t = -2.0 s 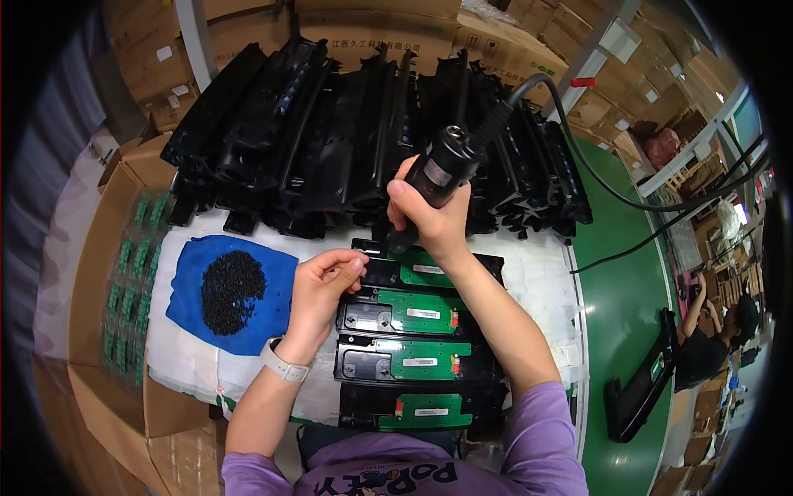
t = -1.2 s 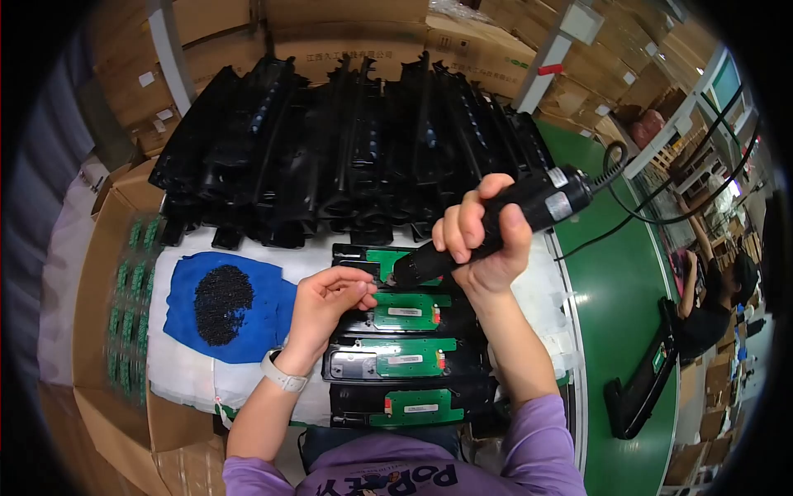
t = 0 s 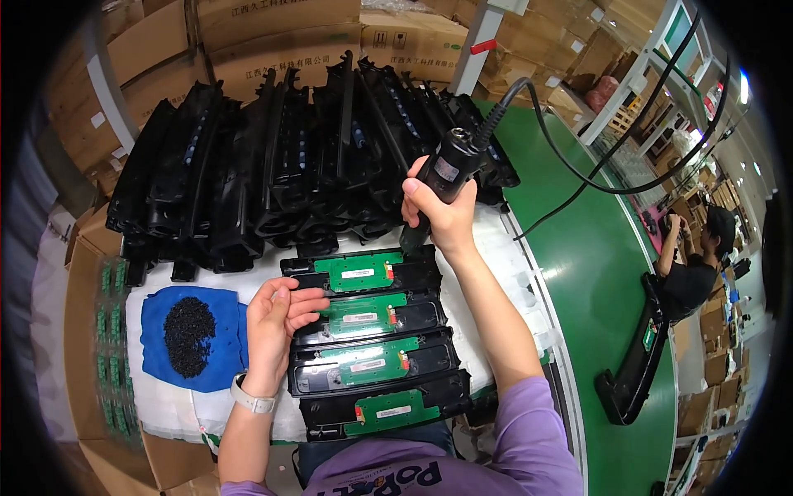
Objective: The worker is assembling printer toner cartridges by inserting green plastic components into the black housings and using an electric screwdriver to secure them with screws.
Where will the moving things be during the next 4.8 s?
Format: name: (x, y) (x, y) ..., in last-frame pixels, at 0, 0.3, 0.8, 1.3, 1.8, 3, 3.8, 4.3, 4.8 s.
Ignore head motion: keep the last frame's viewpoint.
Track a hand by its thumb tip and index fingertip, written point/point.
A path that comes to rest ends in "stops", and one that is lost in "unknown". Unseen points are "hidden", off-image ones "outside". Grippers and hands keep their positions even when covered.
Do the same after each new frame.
black corded electric screwdriver: (441, 184) (443, 185) (426, 187) (438, 198) (447, 239) (407, 207) (461, 255) (442, 253) (408, 222)
left hand: (283, 285)/(298, 285) (284, 286)/(297, 292) (300, 290)/(304, 296) (311, 299)/(310, 290) (334, 320)/(333, 307) (158, 328)/(156, 331) (331, 313)/(338, 302) (329, 318)/(335, 308) (325, 314)/(332, 308)
right hand: (407, 181)/(412, 180) (408, 182)/(412, 181) (390, 187)/(401, 197) (397, 203)/(403, 189) (466, 224)/(423, 207) (366, 224)/(383, 227) (481, 255)/(436, 227) (454, 244)/(414, 223) (370, 235)/(371, 224)

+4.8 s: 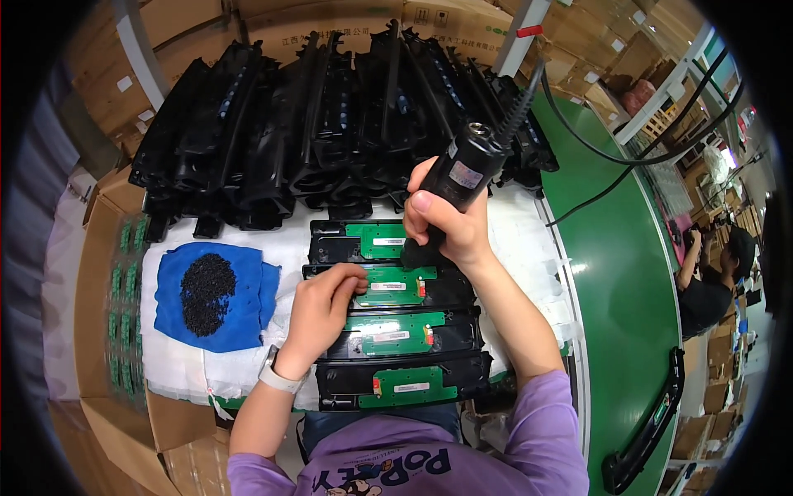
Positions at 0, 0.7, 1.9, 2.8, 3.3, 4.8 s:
black corded electric screwdriver: (454, 188) (427, 198) (421, 190) (393, 194) (493, 209) (457, 203)
left hand: (354, 278)/(360, 273) (360, 282)/(364, 277) (234, 279)/(214, 264) (249, 265)/(255, 266) (342, 269)/(353, 270) (346, 293)/(357, 280)
right hand: (414, 197)/(415, 187) (382, 218)/(398, 214) (378, 203)/(382, 190) (347, 220)/(364, 218) (533, 195)/(477, 168) (472, 163)/(445, 164)

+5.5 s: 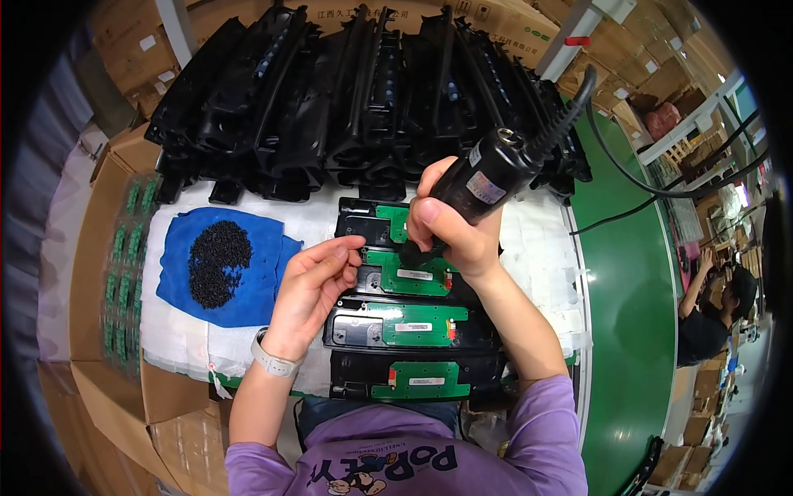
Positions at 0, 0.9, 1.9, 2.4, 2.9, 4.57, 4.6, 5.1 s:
black corded electric screwdriver: (468, 192) (445, 196) (519, 210) (502, 215) (471, 205) (497, 208) (499, 209) (527, 211)
left hand: (344, 250)/(360, 239) (338, 240)/(361, 250) (383, 286)/(390, 278) (382, 292)/(382, 276) (329, 251)/(336, 235) (379, 293)/(381, 273) (381, 292)/(382, 271) (300, 245)/(299, 233)
right hand: (420, 203)/(425, 190) (388, 217)/(405, 208) (561, 195)/(511, 173) (518, 183)/(489, 169) (415, 225)/(415, 203) (525, 170)/(491, 165) (526, 166)/(492, 163) (490, 222)/(481, 196)

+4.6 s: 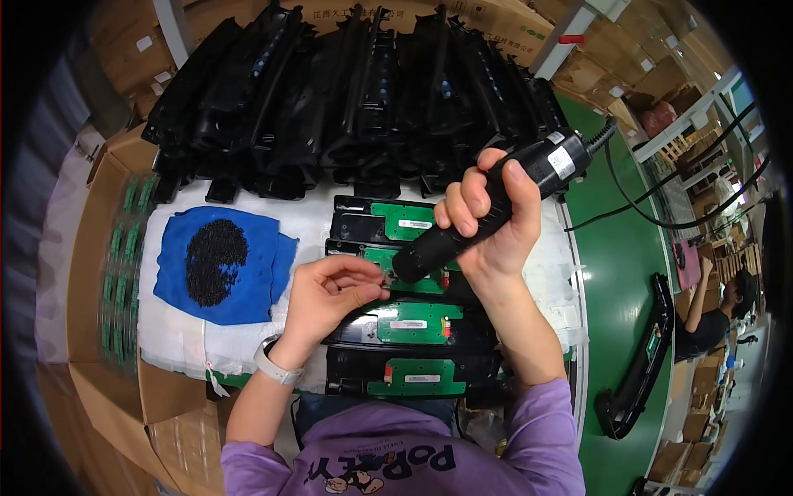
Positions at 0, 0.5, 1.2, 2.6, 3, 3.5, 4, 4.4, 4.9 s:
black corded electric screwdriver: (493, 203) (522, 206) (493, 204) (621, 446) (586, 285) (550, 266) (543, 269) (529, 241) (499, 224)
left hand: (376, 288)/(377, 267) (295, 242)/(294, 229) (303, 247)/(319, 250) (310, 236)/(324, 239) (369, 277)/(375, 273) (385, 288)/(383, 284) (384, 289)/(384, 285) (391, 324)/(388, 288) (207, 255)/(201, 253)
right hand: (520, 160)/(485, 158) (484, 216)/(475, 191) (438, 219)/(451, 209) (635, 489)/outside (637, 325)/(586, 248) (593, 275)/(555, 227) (603, 271)/(557, 229) (579, 218)/(527, 192) (447, 239)/(448, 210)

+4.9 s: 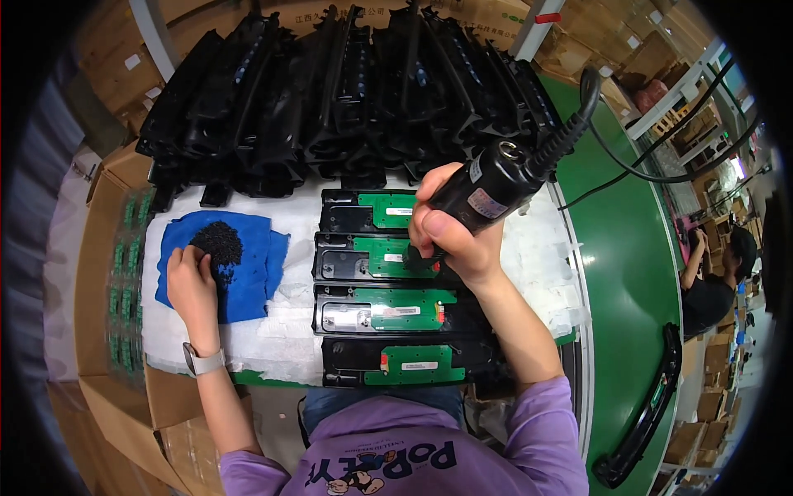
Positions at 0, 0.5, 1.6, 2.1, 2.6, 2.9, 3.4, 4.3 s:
black corded electric screwdriver: (476, 198) (444, 205) (530, 230) (527, 231) (511, 203) (498, 206) (540, 217) (476, 183)
left hand: (206, 258)/(200, 256) (250, 230)/(260, 234) (382, 268)/(391, 263) (382, 271)/(389, 265) (359, 258)/(359, 255) (360, 260)/(361, 255) (367, 260)/(372, 254) (350, 280)/(348, 231)
right hand: (424, 217)/(425, 190) (388, 237)/(401, 219) (565, 225)/(531, 190) (568, 216)/(535, 183) (460, 215)/(461, 194) (439, 225)/(450, 210) (554, 223)/(512, 185) (482, 154)/(447, 145)

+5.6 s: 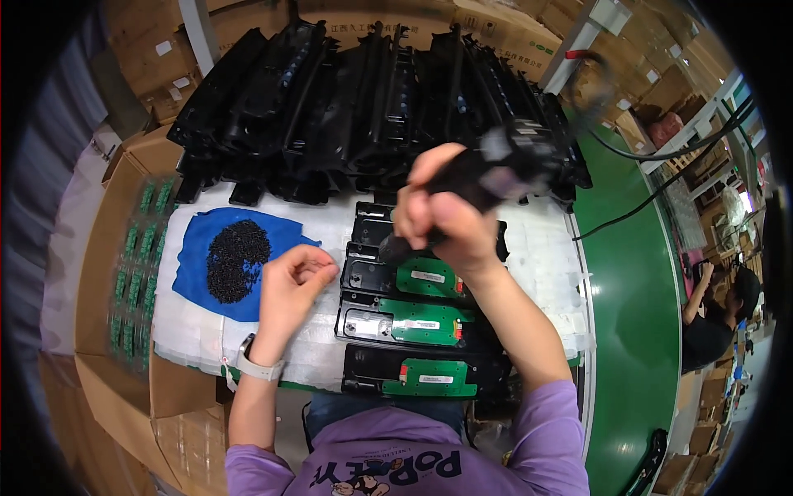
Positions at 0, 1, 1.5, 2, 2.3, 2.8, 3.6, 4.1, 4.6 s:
black corded electric screwdriver: (471, 186) (575, 225) (558, 217) (541, 209) (563, 220) (599, 281) (565, 247) (503, 246) (562, 255)
left hand: (334, 267)/(329, 266) (329, 269)/(313, 236) (227, 253)/(222, 254) (228, 247)/(222, 253) (270, 245)/(270, 252) (421, 292)/(425, 292) (422, 295)/(419, 289) (432, 318)/(430, 314) (423, 304)/(423, 303)
right hand: (431, 203)/(416, 175) (555, 218)/(539, 204) (524, 210)/(522, 205) (507, 210)/(511, 210) (529, 222)/(524, 208) (639, 301)/(602, 248) (537, 264)/(516, 236) (448, 273)/(460, 254) (583, 257)/(543, 230)

